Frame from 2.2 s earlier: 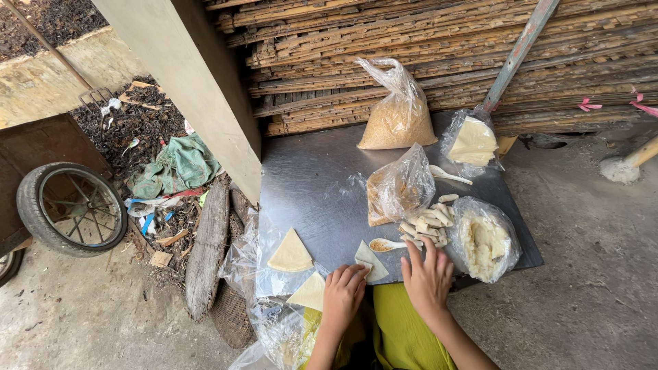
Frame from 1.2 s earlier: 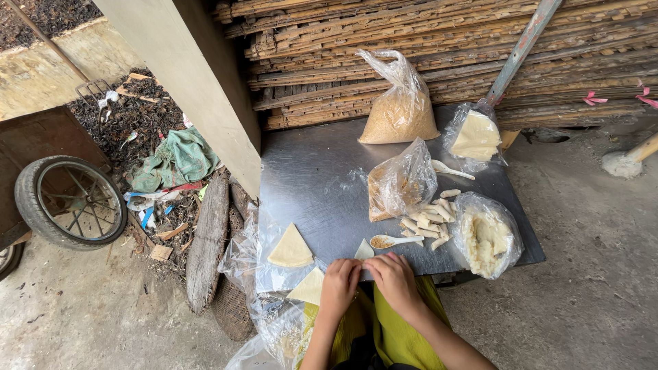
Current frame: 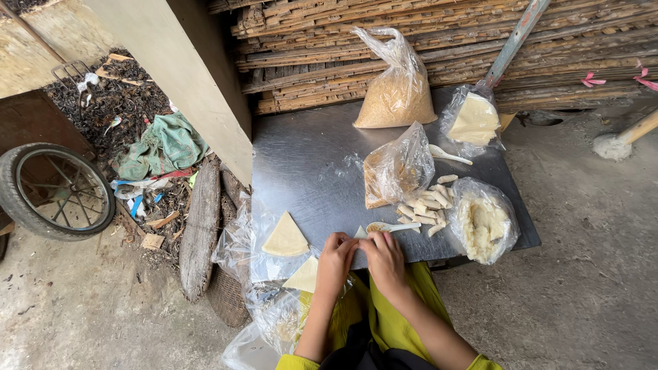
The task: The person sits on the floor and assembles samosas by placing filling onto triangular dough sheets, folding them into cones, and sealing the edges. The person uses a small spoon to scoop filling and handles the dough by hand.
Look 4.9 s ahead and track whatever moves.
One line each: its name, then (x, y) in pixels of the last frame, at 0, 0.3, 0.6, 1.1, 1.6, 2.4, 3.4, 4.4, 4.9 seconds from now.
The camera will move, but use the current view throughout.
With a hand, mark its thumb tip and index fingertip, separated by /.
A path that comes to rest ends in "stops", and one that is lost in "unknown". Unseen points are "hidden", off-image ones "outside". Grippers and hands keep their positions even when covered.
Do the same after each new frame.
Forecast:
dough wrapper with filling: (360, 237) (359, 237) (357, 237) (355, 236) (354, 231) (436, 195) hidden hidden hidden
thin triangular dough sheet: (304, 276) (304, 276) (304, 276) (304, 276) (304, 276) (311, 274) (321, 250) stops
left hand: (355, 246)/(355, 240) (355, 246)/(354, 241) (355, 245)/(353, 238) (355, 240)/(355, 231) (353, 237)/(355, 227) (302, 286)/(294, 268) (327, 281)/(322, 265) (315, 267)/(315, 260) (318, 267)/(315, 260)
right hand: (363, 247)/(361, 241) (362, 247)/(362, 239) (362, 249)/(361, 238) (365, 240)/(363, 233) (364, 236)/(362, 225) (431, 200)/(437, 195) (333, 271)/(328, 259) (323, 271)/(325, 267) (326, 273)/(325, 267)

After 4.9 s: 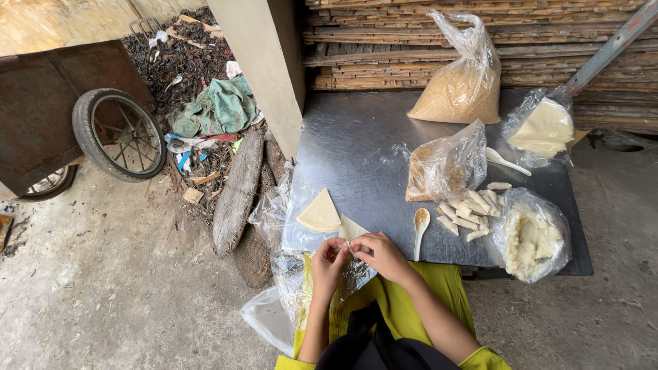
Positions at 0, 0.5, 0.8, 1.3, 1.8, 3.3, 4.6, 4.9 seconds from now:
thin triangular dough sheet: (352, 232) (358, 234) (402, 151) (385, 169) stops
thin triangular dough sheet: hidden hidden (358, 237) (357, 236) (358, 234) (382, 180) stops
thin triangular dough sheet: hidden hidden hidden hidden hidden (346, 233) (380, 190) (380, 190)
left hand: (346, 248)/(344, 241) (345, 251)/(344, 244) (343, 255)/(347, 245) (340, 253)/(340, 243) (341, 251)/(342, 245) (338, 253)/(337, 246) (326, 219)/(325, 216) (325, 221)/(312, 204)
right hand: (354, 255)/(353, 249) (368, 223)/(368, 221) (394, 163)/(395, 162) (362, 194)/(366, 187) (364, 216)/(361, 216) (355, 238)/(356, 235) (346, 225)/(341, 201) (334, 193)/(333, 189)

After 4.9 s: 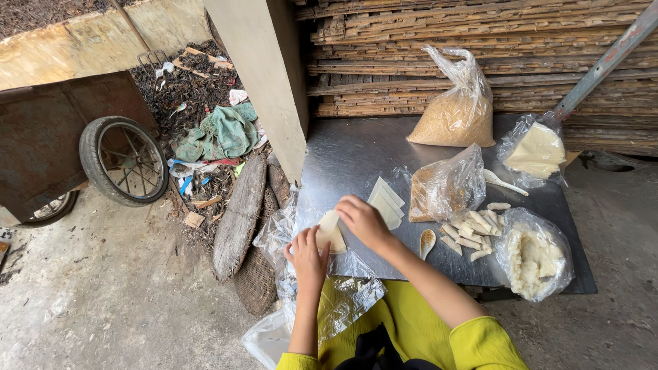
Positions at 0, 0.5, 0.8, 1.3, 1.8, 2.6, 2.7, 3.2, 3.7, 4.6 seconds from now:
thin triangular dough sheet: (328, 227) (376, 225) (383, 226) stops
thin triangular dough sheet: hidden hidden hidden (329, 228) (334, 225) (374, 239) (375, 240) (376, 243) (383, 242) (383, 242)
thin triangular dough sheet: hidden hidden hidden hidden hidden hidden hidden (328, 233) (328, 232) (381, 258)
left hand: (329, 243)/(316, 226) (327, 248)/(325, 242) (326, 251)/(325, 243) (324, 241)/(323, 239) (330, 225)/(328, 224) (327, 255)/(327, 246) (328, 253)/(327, 246) (328, 249)/(327, 244) (325, 244)/(315, 227) (324, 252)/(323, 246)
right hand: (337, 215)/(336, 211) (392, 238)/(393, 234) (405, 242)/(402, 228) (422, 260)/(426, 247) (346, 233)/(343, 212) (389, 253)/(390, 249) (391, 257)/(392, 253) (382, 260)/(379, 243) (333, 214)/(333, 210) (402, 277)/(396, 264)

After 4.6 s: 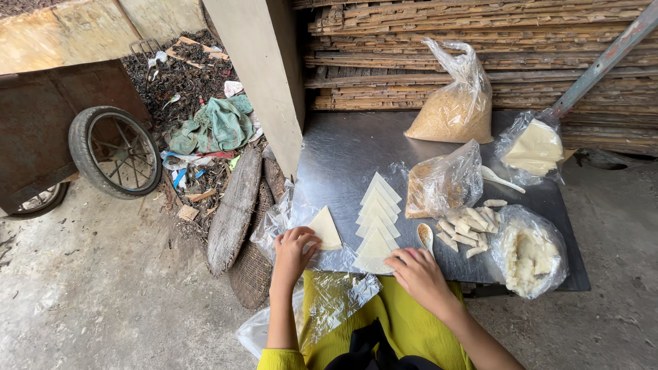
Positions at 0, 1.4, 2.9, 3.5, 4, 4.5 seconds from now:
thin triangular dough sheet: (325, 229) (318, 228) (318, 226) (381, 247) (359, 269) (375, 265)
left hand: (318, 247)/(317, 241) (306, 236)/(300, 226) (313, 234)/(308, 236) (303, 241)/(294, 235) (345, 267)/(347, 260) (354, 273)/(349, 266)
right hand: (395, 273)/(389, 260) (328, 239)/(329, 237) (326, 229)/(326, 225) (386, 245)/(388, 244) (360, 277)/(363, 269) (381, 276)/(384, 269)

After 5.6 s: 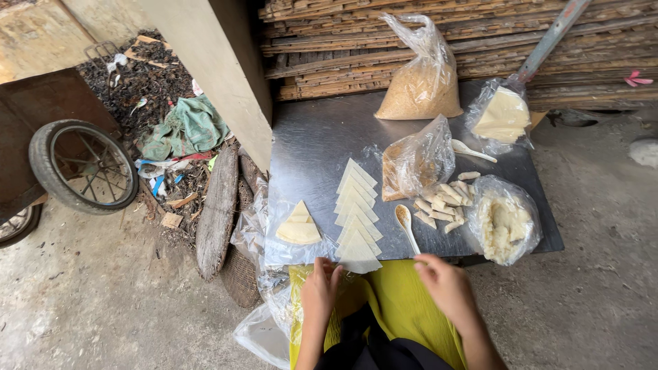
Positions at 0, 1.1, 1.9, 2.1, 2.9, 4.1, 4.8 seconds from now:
left hand: (340, 267)/(329, 263) (389, 267)/(390, 259) (365, 261)/(341, 233) stops
right hand: (420, 268)/(419, 259) (506, 219)/(491, 219) (388, 254)/(363, 248) (381, 250)/(360, 231) (390, 229)/(358, 212) (386, 233)/(352, 217) (385, 221)/(354, 205)

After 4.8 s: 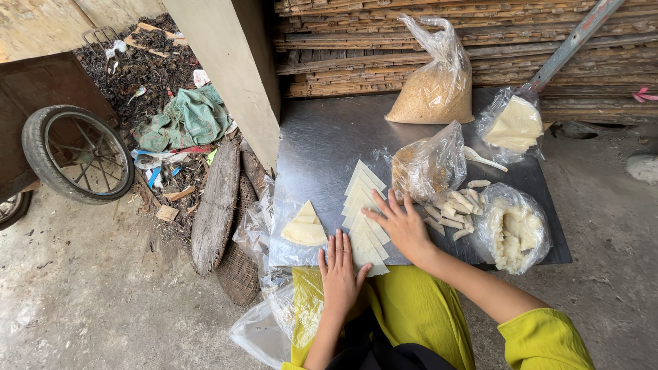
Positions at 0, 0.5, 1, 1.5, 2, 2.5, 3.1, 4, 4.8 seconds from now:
left hand: (371, 263)/(342, 235) (370, 263)/(345, 233) (361, 242)/(348, 224) (361, 238)/(348, 222) (351, 219)/(345, 204) stops
right hand: (393, 225)/(362, 207) (389, 226)/(359, 214) (391, 209)/(360, 195) (383, 211)/(357, 192) (382, 206)/(360, 188) (388, 209)/(359, 193) (373, 189)/(365, 189) (381, 187)/(361, 169) (378, 198)/(352, 182)

